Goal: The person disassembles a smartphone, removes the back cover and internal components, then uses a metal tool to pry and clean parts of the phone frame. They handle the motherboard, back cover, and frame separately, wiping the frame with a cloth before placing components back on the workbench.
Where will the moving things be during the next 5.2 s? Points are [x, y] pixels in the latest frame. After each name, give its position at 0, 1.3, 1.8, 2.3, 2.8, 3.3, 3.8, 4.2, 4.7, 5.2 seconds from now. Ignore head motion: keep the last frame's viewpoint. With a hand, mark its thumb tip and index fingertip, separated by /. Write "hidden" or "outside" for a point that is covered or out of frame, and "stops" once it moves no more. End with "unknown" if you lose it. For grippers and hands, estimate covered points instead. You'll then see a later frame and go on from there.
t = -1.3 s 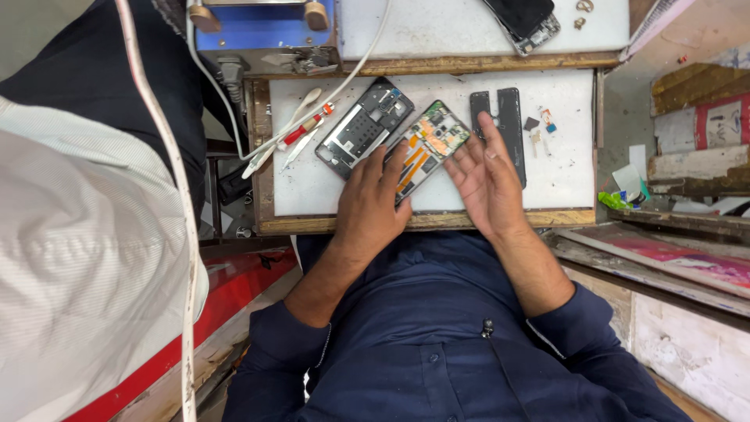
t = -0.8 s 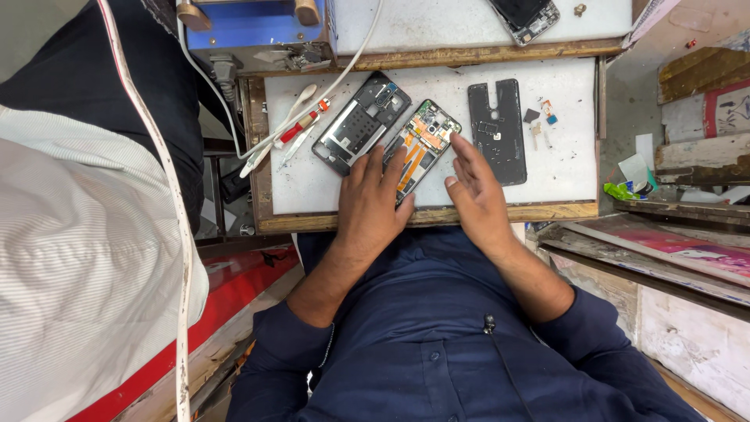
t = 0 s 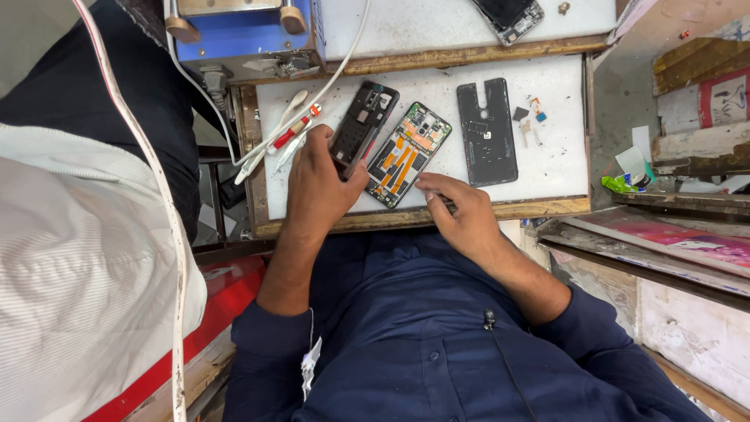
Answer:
black phone frame with silver plate: [361, 127] [345, 156] [346, 150] stops
white toothbrush: [272, 136] [272, 136] [272, 136] [272, 136] [272, 136] [269, 139] [431, 250] [381, 153] [391, 152] [387, 146]
left hand: [361, 165]/[329, 131] [331, 167]/[324, 146] [341, 167]/[329, 145] [409, 171]/[404, 143] [304, 147]/[293, 125] [272, 150]/[268, 125] [417, 249]/[434, 243] [375, 182]/[379, 145] [384, 176]/[391, 141] [383, 170]/[391, 137]
right hand: [432, 195]/[421, 182] [409, 176]/[404, 143] [415, 173]/[407, 144] [433, 173]/[427, 126] [405, 206]/[401, 172] [416, 198]/[398, 160] [422, 203]/[409, 165] [412, 202]/[407, 166] stops

